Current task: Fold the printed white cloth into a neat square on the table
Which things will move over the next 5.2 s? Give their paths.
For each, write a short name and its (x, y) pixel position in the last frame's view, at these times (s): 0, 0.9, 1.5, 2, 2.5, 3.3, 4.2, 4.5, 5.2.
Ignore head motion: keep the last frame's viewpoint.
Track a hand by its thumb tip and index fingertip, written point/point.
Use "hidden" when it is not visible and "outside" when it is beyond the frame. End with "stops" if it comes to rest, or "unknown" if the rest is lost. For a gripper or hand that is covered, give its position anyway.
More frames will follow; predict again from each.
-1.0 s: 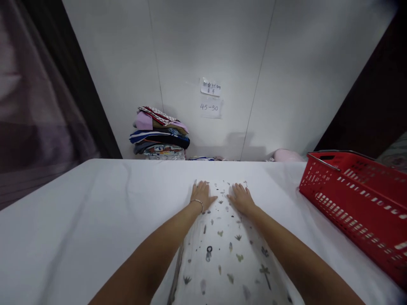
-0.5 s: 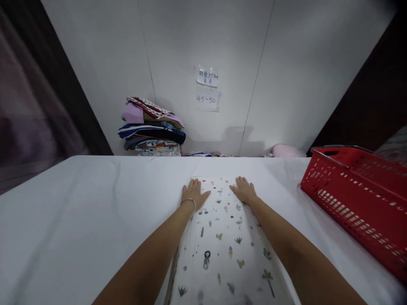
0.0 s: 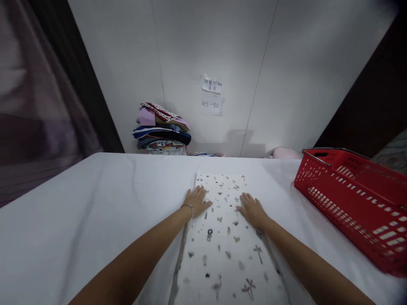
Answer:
printed white cloth: (223, 229) (223, 229) (227, 228) (230, 230) (229, 235) (228, 239) outside (231, 251) (225, 223)
left hand: (211, 201)/(206, 190) outside/(186, 297) outside/(191, 294) outside/(192, 298) outside outside/(192, 298) outside (189, 212)/(196, 213) (200, 191)/(197, 196)
right hand: (238, 206)/(240, 196) outside/(281, 287) outside/(276, 283) outside/(275, 281) outside/(275, 285) (285, 304)/(273, 280) outside (273, 222)/(266, 223) (250, 194)/(252, 201)

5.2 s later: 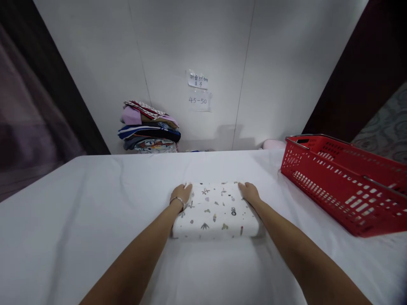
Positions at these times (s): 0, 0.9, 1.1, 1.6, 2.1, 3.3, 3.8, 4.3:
printed white cloth: (216, 210) (216, 212) (216, 212) (216, 212) (216, 212) (218, 215) (228, 237) (229, 240)
left hand: (191, 184)/(188, 189) (202, 192)/(198, 181) (210, 202)/(207, 190) (209, 199)/(206, 190) (205, 226)/(204, 210) (185, 224)/(180, 216) (210, 300)/(212, 274) (201, 244)/(205, 243)
right hand: (240, 182)/(242, 188) (229, 193)/(229, 183) (224, 200)/(224, 188) (228, 198)/(227, 189) (233, 233)/(231, 214) (256, 227)/(253, 217) (270, 219)/(268, 210) (209, 272)/(203, 248)

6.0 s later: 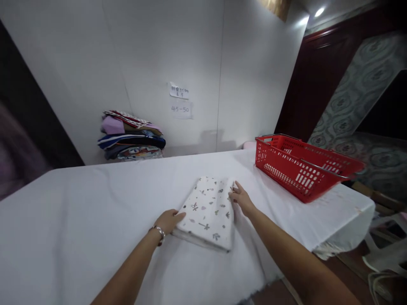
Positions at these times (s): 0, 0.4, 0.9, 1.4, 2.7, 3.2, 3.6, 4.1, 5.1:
printed white cloth: (208, 212) (210, 215) (219, 215) (215, 215) (217, 216) stops
left hand: (185, 214)/(182, 219) (187, 216)/(183, 223) (202, 233)/(193, 228) (203, 239)/(197, 244) (201, 206)/(196, 211) (199, 202)/(194, 209) (196, 201)/(192, 205) (205, 196)/(198, 189) (201, 200)/(189, 201)
right hand: (230, 195)/(236, 185) (231, 209)/(237, 197) (239, 211)/(235, 202) (218, 218)/(219, 203) (214, 214)/(214, 202) (212, 211)/(212, 200) (215, 195)/(218, 186) (214, 192)/(216, 184) (237, 212)/(241, 197)

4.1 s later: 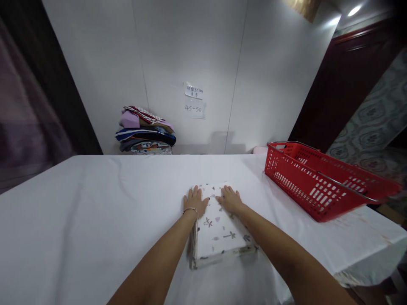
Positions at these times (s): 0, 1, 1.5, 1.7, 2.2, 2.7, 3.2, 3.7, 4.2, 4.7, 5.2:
printed white cloth: (219, 224) (220, 222) (201, 206) (201, 205) (202, 211) (201, 206) (199, 208) (199, 207) (202, 207) (201, 208) (201, 211)
left hand: (207, 199)/(201, 191) (203, 202)/(191, 202) unknown
right hand: (217, 196)/(221, 188) (240, 220)/(245, 205) (222, 194)/(226, 186) (225, 196)/(227, 192) (233, 207)/(231, 202) (229, 220)/(232, 202) (230, 218)/(233, 198) (229, 219)/(232, 199) (235, 219)/(233, 212) (237, 220)/(229, 206) (235, 223)/(226, 208)

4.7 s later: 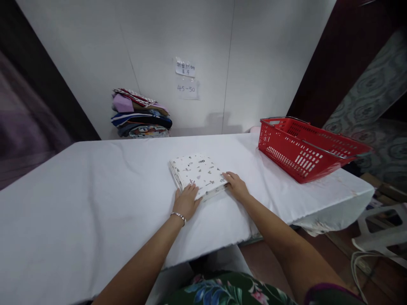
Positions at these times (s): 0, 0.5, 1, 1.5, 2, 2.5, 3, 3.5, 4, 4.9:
left hand: (200, 197)/(200, 188) (198, 204)/(197, 193) (183, 197)/(186, 193) (178, 181)/(178, 182) stops
right hand: (230, 184)/(223, 174) (228, 185)/(220, 175) (209, 199)/(205, 189) (184, 182)/(184, 183) stops

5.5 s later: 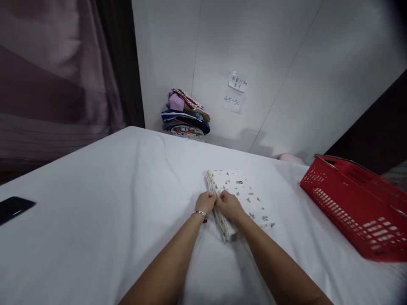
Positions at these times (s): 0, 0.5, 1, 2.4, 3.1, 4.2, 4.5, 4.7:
printed white cloth: (237, 202) (237, 203) (236, 203) (235, 202) (234, 202) (236, 203) (236, 203) (248, 202)
left hand: (214, 197)/(215, 201) (212, 196)/(213, 200) (214, 198)/(214, 200) (215, 197)/(215, 202) (214, 199)/(214, 202) (213, 175)/(207, 172) (213, 174)/(211, 174) (220, 199)/(213, 202)
right hand: (218, 200)/(220, 201) (220, 201)/(221, 202) (220, 200)/(221, 201) (215, 186)/(211, 179) (209, 182)/(206, 175) (262, 213)/(263, 204) (266, 212)/(266, 201) (273, 190)/(276, 181)

